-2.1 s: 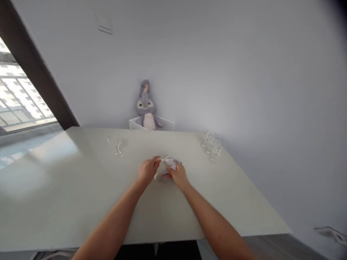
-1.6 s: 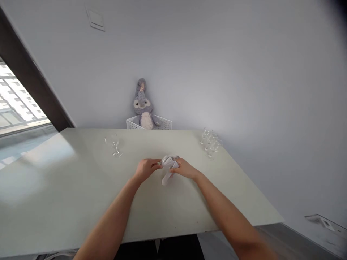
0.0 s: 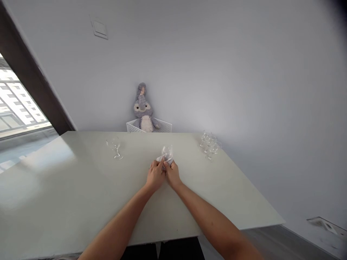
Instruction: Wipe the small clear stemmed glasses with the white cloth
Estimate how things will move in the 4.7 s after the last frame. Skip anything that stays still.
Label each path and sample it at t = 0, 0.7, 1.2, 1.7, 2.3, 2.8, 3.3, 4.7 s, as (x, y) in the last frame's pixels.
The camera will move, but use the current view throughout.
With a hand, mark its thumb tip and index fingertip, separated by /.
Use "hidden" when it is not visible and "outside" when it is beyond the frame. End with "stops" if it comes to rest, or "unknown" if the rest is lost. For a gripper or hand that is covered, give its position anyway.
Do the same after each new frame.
white cloth: (165, 161) (165, 161) (163, 175) (159, 164) (162, 169) (159, 186) (164, 188) (164, 188)
small clear stemmed glass: (167, 153) (153, 164) (157, 161) (147, 158) (153, 158) (155, 162) (174, 167) (209, 151)
left hand: (163, 169)/(164, 159) (157, 159)/(154, 159) (157, 164)/(158, 155) (151, 157)/(145, 155) (157, 161)/(149, 153) (161, 166)/(151, 154) (171, 175)/(166, 160) (154, 163)/(149, 152)
right hand: (165, 162)/(164, 160) (165, 167)/(161, 164) (161, 176)/(161, 174) (163, 171)/(159, 167) (166, 163)/(164, 164) (160, 172)/(165, 175) (170, 163)/(169, 162) (203, 160)/(205, 155)

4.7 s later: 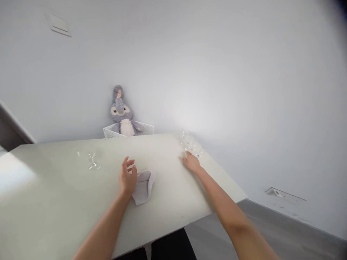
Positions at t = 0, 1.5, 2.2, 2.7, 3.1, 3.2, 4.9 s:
white cloth: (143, 187) (151, 175) (152, 163) (158, 166) stops
small clear stemmed glass: (187, 148) (198, 153) stops
small clear stemmed glass: (89, 159) (101, 157) (140, 163) (141, 163) (141, 163) (143, 165) (152, 162)
left hand: (136, 168)/(129, 157) (92, 156)/(99, 156) (142, 163)/(141, 159) (143, 164)/(139, 159) (146, 165)/(141, 159) (148, 166)/(141, 160) unknown
right hand: (184, 157)/(186, 152) (160, 164)/(161, 161) (158, 165)/(152, 159) (163, 160)/(161, 162) (160, 162)/(164, 167) (161, 161)/(166, 167) (157, 164)/(155, 166)

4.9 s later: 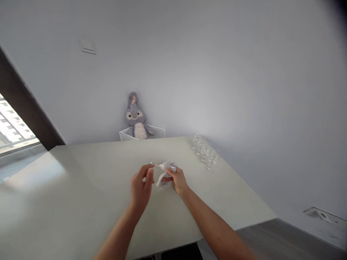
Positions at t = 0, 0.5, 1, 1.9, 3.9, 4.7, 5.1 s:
white cloth: (165, 173) (163, 176) (167, 173) (161, 183) (163, 167) (161, 163) (167, 175)
small clear stemmed glass: (162, 167) (159, 170) (162, 166) (157, 176) (153, 168) (172, 163) (156, 168)
right hand: (166, 169)/(165, 170) (165, 171)/(163, 172) (169, 167)/(168, 168) (163, 177)/(160, 179) (161, 180)/(159, 175) (166, 170)/(164, 167) (162, 177)/(161, 173)

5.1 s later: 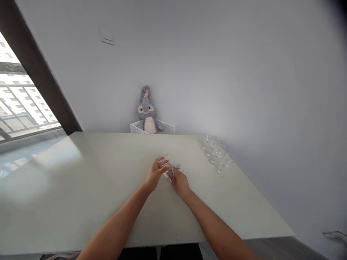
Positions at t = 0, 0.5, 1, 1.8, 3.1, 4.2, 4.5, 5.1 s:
white cloth: (175, 171) (161, 167) (174, 170) (158, 189) (156, 193) (165, 191) (179, 199) (183, 158)
small clear stemmed glass: (165, 163) (145, 158) (166, 166) (155, 159) (230, 171) (231, 174) stops
left hand: (167, 165)/(165, 158) (145, 154)/(141, 154) (166, 169)/(164, 157) (160, 164)/(154, 151) (173, 175)/(175, 168) (140, 179)/(144, 178) (147, 180)/(148, 175) (121, 223)/(122, 221)
right hand: (170, 173)/(169, 168) (166, 179)/(159, 171) (170, 178)/(167, 175) (165, 176)/(158, 189) (228, 178)/(226, 178) (183, 183)/(182, 183) (192, 185)/(190, 180) (179, 163)/(178, 158)

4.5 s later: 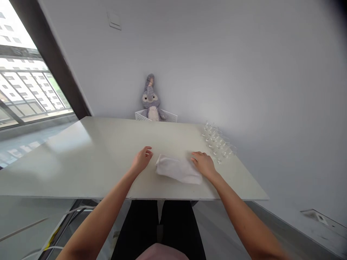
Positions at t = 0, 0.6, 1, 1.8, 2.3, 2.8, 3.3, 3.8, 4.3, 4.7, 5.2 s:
white cloth: (178, 169) (183, 141) (174, 129) (116, 162) (181, 155) (171, 184) (175, 186) (174, 191) (175, 186) (159, 180) (159, 180)
small clear stemmed glass: (224, 152) (224, 152) (224, 152) (224, 152) (224, 152) (224, 152) (224, 152) (224, 152) (225, 157) (219, 150) (191, 145)
left hand: (153, 153)/(153, 150) (133, 181)/(134, 181) (133, 181)/(133, 186) (132, 184)/(132, 188) (137, 177)/(137, 182) (159, 165)/(159, 160) (163, 163)/(160, 165) (150, 156)/(148, 158) (163, 176)/(167, 167) (155, 175)/(159, 168) (156, 164)/(157, 161)
right hand: (190, 158)/(188, 156) (180, 145)/(179, 141) (167, 128)/(169, 127) (111, 171)/(107, 166) (174, 158)/(172, 153) (183, 185)/(179, 179) (197, 184)/(198, 187) (204, 183)/(204, 190) (226, 164)/(229, 159) (214, 157)/(214, 154) (220, 154)/(222, 149)

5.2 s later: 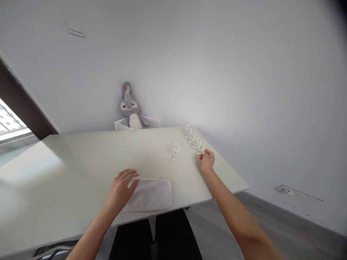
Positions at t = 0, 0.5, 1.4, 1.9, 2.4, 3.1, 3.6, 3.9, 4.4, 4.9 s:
small clear stemmed glass: (201, 147) (194, 143) (109, 147) (96, 148) stops
small clear stemmed glass: (176, 149) (175, 147) (104, 152) (92, 154) stops
small clear stemmed glass: (196, 141) (196, 141) (196, 141) (196, 141) (194, 139) (147, 150) (124, 153) (124, 153) (100, 159) (96, 160)
small clear stemmed glass: (192, 136) (192, 136) (192, 136) (192, 136) (192, 136) (192, 136) (191, 135) (188, 137) (172, 141) (170, 143)
left hand: (139, 180)/(141, 175) (176, 156)/(173, 151) (107, 162)/(107, 158) (98, 161)/(98, 159) unknown
right hand: (203, 155)/(204, 149) (192, 152)/(194, 148) (113, 155)/(114, 148) (160, 156)/(160, 152) (193, 144)/(196, 142) (163, 152)/(163, 147) (189, 139)/(193, 136) (183, 140)/(185, 139) (169, 146)/(170, 144) (166, 149)/(166, 148)

